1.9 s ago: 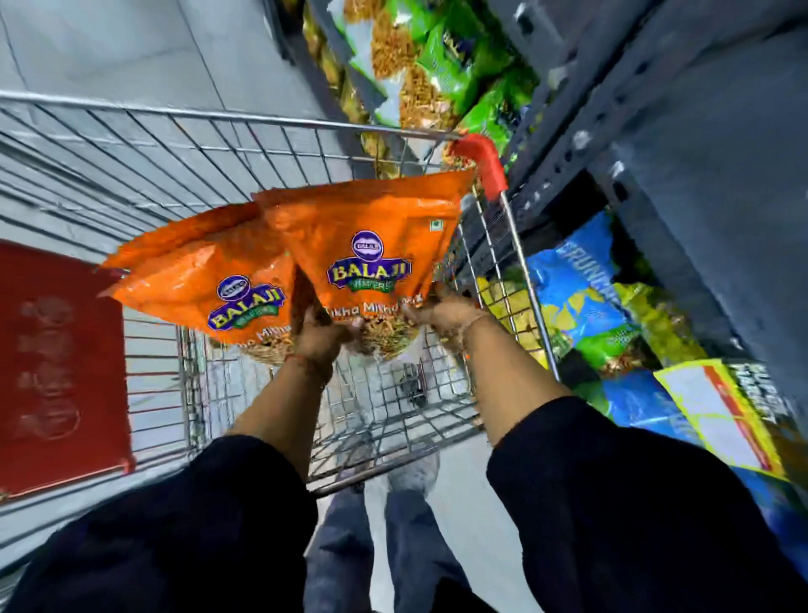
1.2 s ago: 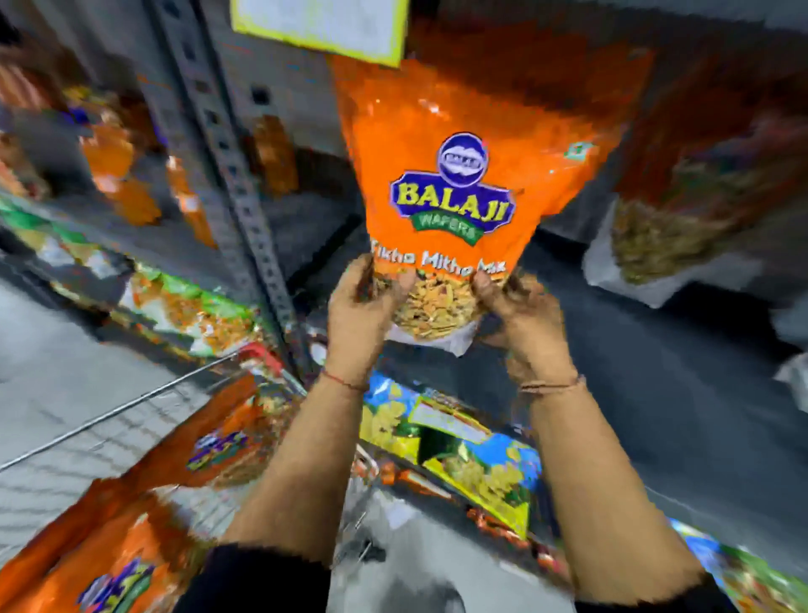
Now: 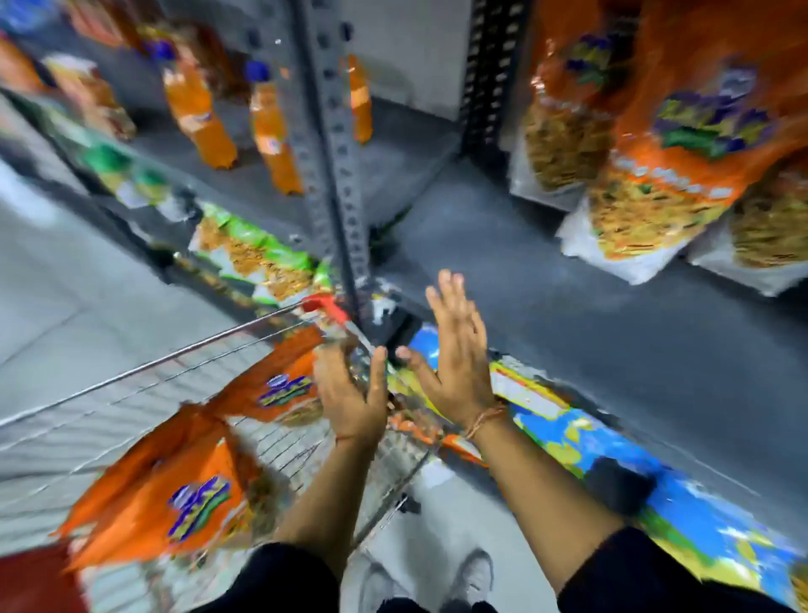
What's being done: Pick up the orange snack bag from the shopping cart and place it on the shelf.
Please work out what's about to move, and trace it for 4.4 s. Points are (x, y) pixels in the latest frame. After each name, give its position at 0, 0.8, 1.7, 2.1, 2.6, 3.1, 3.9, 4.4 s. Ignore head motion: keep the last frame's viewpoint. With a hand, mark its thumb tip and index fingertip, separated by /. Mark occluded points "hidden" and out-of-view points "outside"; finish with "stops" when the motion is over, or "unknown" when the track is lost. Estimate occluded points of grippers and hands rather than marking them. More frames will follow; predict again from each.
orange Balaji snack bag: (183, 506) (193, 506) outside outside outside stops
orange Balaji snack bag: (280, 383) (280, 383) (280, 383) (280, 383) (280, 383) (280, 383) (280, 348) (696, 242)
left hand: (378, 343)/(365, 347) (242, 549)/(223, 536) (606, 373)/(574, 302) (796, 316)/(741, 258) (575, 372)/(557, 355) (278, 451)/(245, 453) (260, 419)/(240, 389) (601, 348)/(575, 288)
right hand: (399, 338)/(430, 280) (263, 505)/(260, 470) (673, 382)/(676, 333) outside (645, 399)/(709, 368) (300, 449)/(329, 378) (292, 409)/(308, 357) (649, 355)/(692, 307)

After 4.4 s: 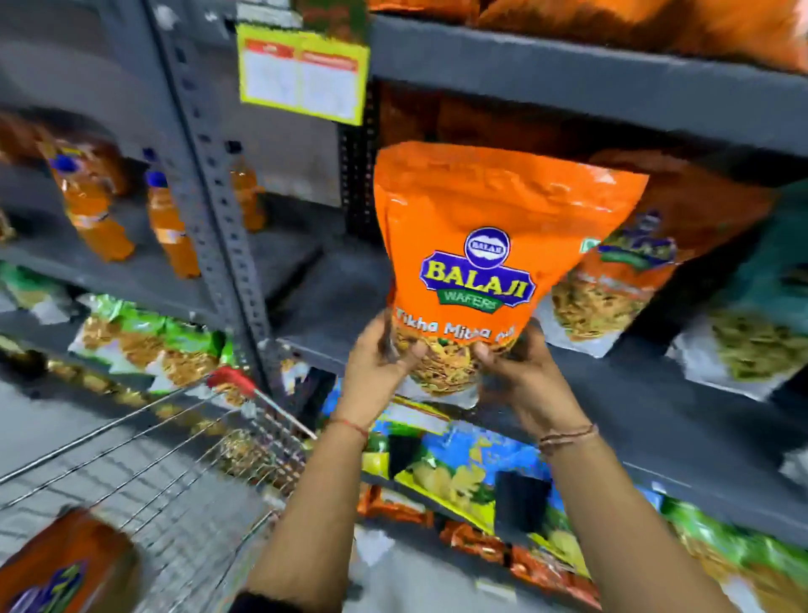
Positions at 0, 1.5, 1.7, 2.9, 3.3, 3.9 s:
orange Balaji snack bag: (477, 272) (557, 283) (557, 282) (485, 356) hidden hidden
orange Balaji snack bag: (63, 569) (63, 569) (63, 569) (63, 569) (53, 607) (103, 485)
left hand: (437, 350)/(416, 313) (512, 343)/(488, 307) (514, 343)/(488, 307) (179, 532)/(172, 550) outside (133, 549)/(98, 520)
right hand: (470, 351)/(490, 314) (550, 342)/(573, 318) (550, 342)/(574, 318) (192, 537)/(214, 442) (128, 589)/(127, 527) (163, 541)/(190, 464)

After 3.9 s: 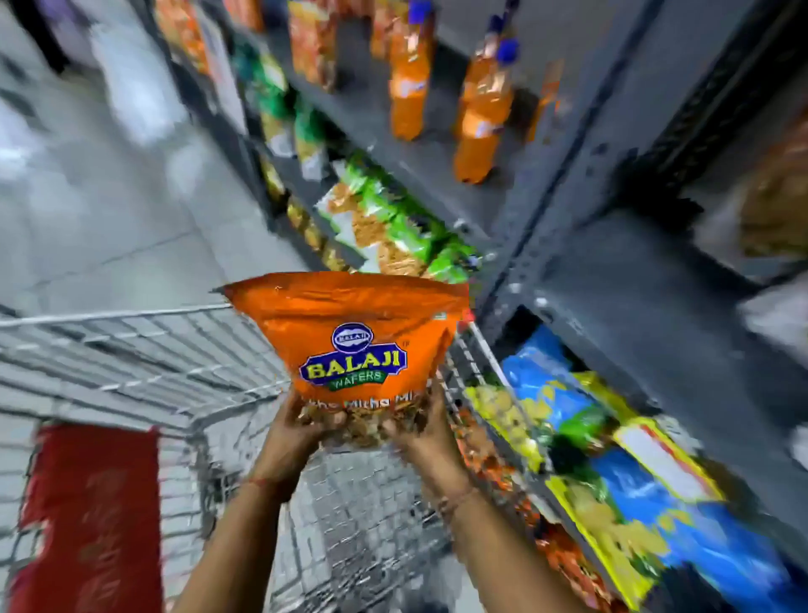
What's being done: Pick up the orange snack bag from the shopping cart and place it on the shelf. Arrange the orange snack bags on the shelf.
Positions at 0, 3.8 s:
orange Balaji snack bag: (353, 354) outside
left hand: (358, 423)/(335, 377) outside
right hand: (376, 428)/(414, 371) outside

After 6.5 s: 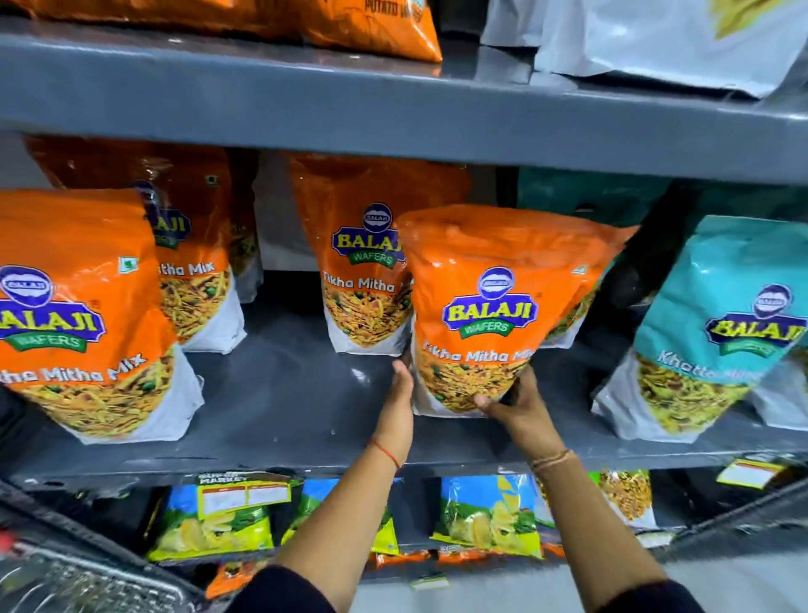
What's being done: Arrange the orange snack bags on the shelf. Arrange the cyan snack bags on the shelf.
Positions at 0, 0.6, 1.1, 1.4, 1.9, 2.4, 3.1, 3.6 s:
orange Balaji snack bag: (490, 310) (353, 321) (348, 330) stops
cyan Balaji snack bag: (726, 331) (726, 331) (726, 331) (706, 318) (599, 320) (648, 326) stops
cyan Balaji snack bag: (785, 392) (785, 392) (785, 392) (785, 392) (785, 392) (785, 392) outside outside
left hand: (404, 360)/(419, 365) (290, 375)/(309, 368) (545, 422)/(498, 409) (672, 428)/(605, 363) (586, 427)/(536, 374) (799, 451)/(712, 411) (730, 410)/(698, 394) (733, 455)/(677, 401)
right hand: (471, 403)/(495, 359) (353, 422)/(390, 369) (633, 458)/(624, 452) (689, 433)/(716, 376) (596, 423)/(605, 387) outside outside (725, 474)/(749, 448)

